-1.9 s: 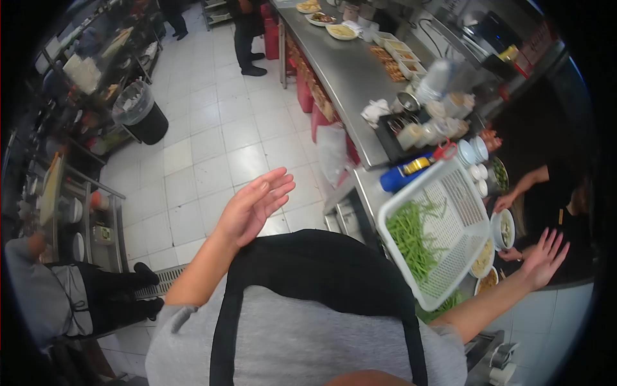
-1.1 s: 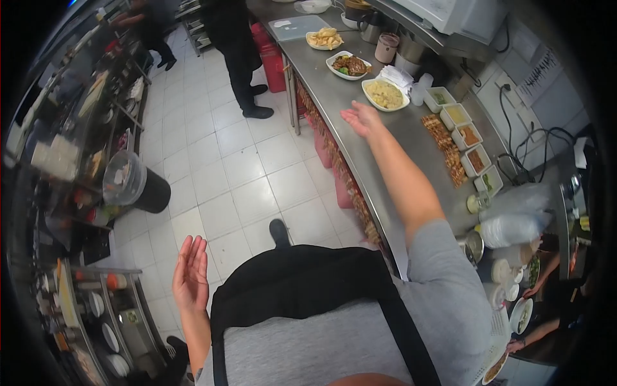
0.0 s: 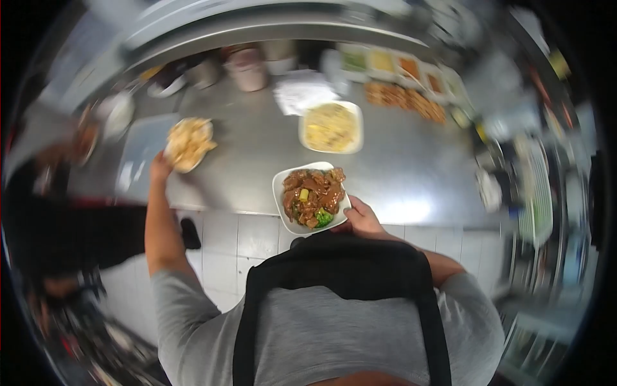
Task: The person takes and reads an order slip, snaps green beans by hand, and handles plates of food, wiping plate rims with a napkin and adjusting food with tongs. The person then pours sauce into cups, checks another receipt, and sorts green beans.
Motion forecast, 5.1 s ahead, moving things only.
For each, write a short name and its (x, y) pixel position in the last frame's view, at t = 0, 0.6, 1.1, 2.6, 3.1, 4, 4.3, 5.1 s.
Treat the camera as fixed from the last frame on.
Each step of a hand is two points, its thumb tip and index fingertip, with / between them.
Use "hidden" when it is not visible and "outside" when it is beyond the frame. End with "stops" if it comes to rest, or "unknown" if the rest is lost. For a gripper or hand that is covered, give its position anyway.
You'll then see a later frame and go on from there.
white dish of beef and broccoli: (311, 198) (466, 233) (505, 269) (486, 203) (488, 200) (474, 211) (468, 218) (484, 206)
white dish of fried strips: (189, 144) (229, 195) (445, 209) (496, 181) stops
metal tongs: hidden (499, 159) (499, 159) (515, 165) (535, 188) (528, 179) (524, 185) (524, 185)
white cloth napkin: (489, 191) (489, 191) (489, 191) (489, 191) (489, 191) (489, 191) (489, 191) (502, 193)
left hand: (168, 157)/(164, 151) (207, 211)/(204, 201) (432, 227)/(428, 218) (518, 226)/(514, 209) (518, 219)/(514, 205) (507, 230)/(505, 215) (504, 236)/(502, 220) (523, 208)/(520, 203)
right hand: (345, 210)/(335, 197) (471, 268)/(473, 256) (512, 295)/(512, 286) (532, 180)/(530, 173) (548, 197)/(546, 190) (532, 183)/(531, 177) (522, 193)/(521, 190) (528, 198)/(528, 197)

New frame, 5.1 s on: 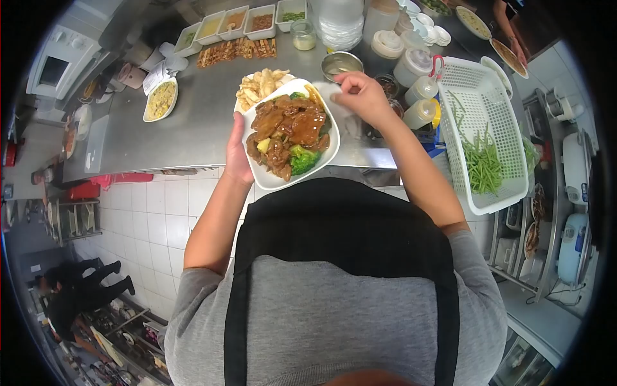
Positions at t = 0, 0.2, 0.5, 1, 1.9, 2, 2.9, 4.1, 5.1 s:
white dish of beef and broccoli: (290, 134) (301, 139) (303, 137) (291, 133) (278, 138) (268, 141) (360, 126) (401, 132) (406, 136)
white cloth napkin: (342, 111) (318, 81) (316, 81) (329, 96) (340, 126) (343, 121) (341, 136) stops
left hand: (237, 113)/(276, 107) (248, 112)/(288, 111) (249, 104)/(291, 106) (237, 103)/(275, 101) (221, 123)/(261, 116) (207, 131)/(249, 120) (238, 116)/(229, 101) (228, 105)/(227, 100) (244, 80)/(250, 76)
right hand: (336, 98)/(341, 96) (331, 84)/(327, 76) (340, 93)/(332, 82) (341, 103)/(327, 99) (336, 101)/(324, 96) (335, 98)/(325, 90) (410, 162)/(401, 137) (441, 173)/(433, 149) (444, 180)/(438, 156)

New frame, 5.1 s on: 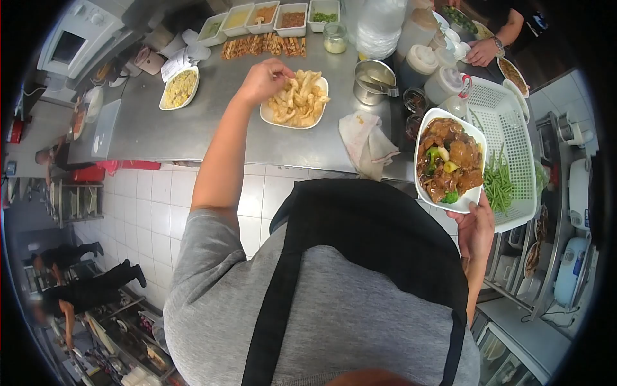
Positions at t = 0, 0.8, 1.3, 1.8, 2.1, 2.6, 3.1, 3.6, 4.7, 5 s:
white dish of beef and broccoli: (450, 160) (471, 185) (519, 246) (546, 255) (563, 206) (547, 139) (538, 122) stops
white dish of fried strips: (296, 99) (302, 95) (383, 148) (540, 168) (552, 146) (559, 151) (550, 146) (541, 145) stops
green plastic bag of green beans: hidden (535, 181) (535, 181) (535, 181) (535, 181) (535, 181) (535, 181) (535, 181) (538, 200) (537, 201)
left hand: (285, 79)/(291, 75) (275, 108)/(279, 101) (375, 184)/(374, 171) (543, 190)/(540, 182) (556, 158)/(554, 154) (565, 162)/(562, 157) (557, 158)/(554, 153) (548, 153)/(545, 149) (545, 233)/(547, 220) (555, 244)/(554, 237)
right hand: (475, 203)/(470, 179) (495, 226)/(491, 203) (536, 283)/(536, 267) (555, 282)/(556, 270) (574, 230)/(573, 221) (563, 160)/(561, 154) (557, 142)/(554, 139) (561, 161)/(557, 157) (558, 218)/(556, 218) (564, 217)/(561, 214)

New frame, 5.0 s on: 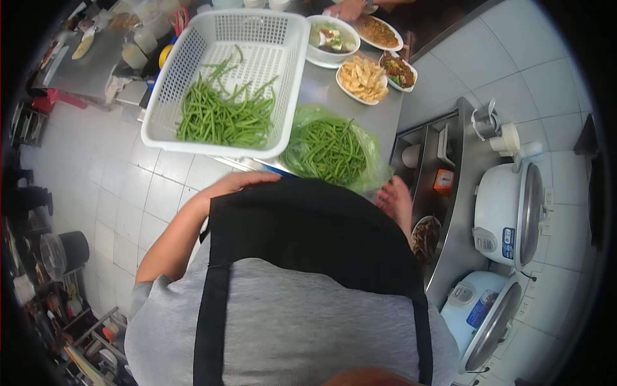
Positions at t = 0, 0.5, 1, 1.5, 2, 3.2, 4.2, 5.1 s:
single green bean: hidden hidden hidden hidden (333, 122) (351, 140) (276, 114) hidden
left hand: (266, 194)/(279, 182) (276, 163)/(272, 147) (327, 144)/(333, 139) (319, 118)/(317, 111) (312, 125)/(319, 109) (339, 132)/(338, 134) (272, 122)/(267, 111) (360, 164)/(356, 156)
right hand: (396, 182)/(393, 178) (344, 129)/(335, 121) (364, 133)/(357, 129) (335, 126)/(338, 118) (339, 129)/(341, 121) (364, 136)/(359, 132) (363, 135)/(367, 134) (382, 160)/(382, 157)

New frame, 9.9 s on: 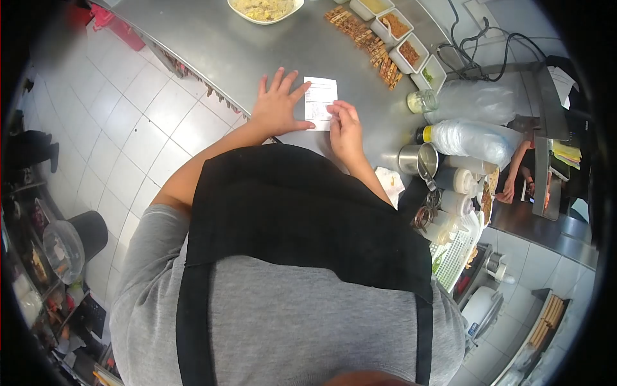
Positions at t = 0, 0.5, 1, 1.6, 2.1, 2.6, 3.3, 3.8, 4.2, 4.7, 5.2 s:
paper order slip: (321, 102) (319, 100) (321, 101) (319, 102) (322, 103) (322, 103) (322, 101) (322, 100) (333, 96) (514, 19) hidden
left hand: (309, 123)/(309, 82) (309, 124)/(308, 82) (308, 124)/(308, 83) (307, 124)/(307, 83) (309, 124)/(308, 83) (307, 124)/(306, 82) (313, 128)/(312, 82) (312, 128)/(310, 83) (315, 121)/(316, 76) (345, 111)/(344, 76) (341, 107)/(337, 71)
right hand: (335, 116)/(331, 108) (322, 107)/(320, 103) (319, 109)/(318, 105) (323, 112)/(321, 108) (345, 110)/(341, 105) (348, 105)/(355, 99) (333, 111)/(333, 110) (320, 120)/(317, 117) (346, 109)/(355, 99) unknown

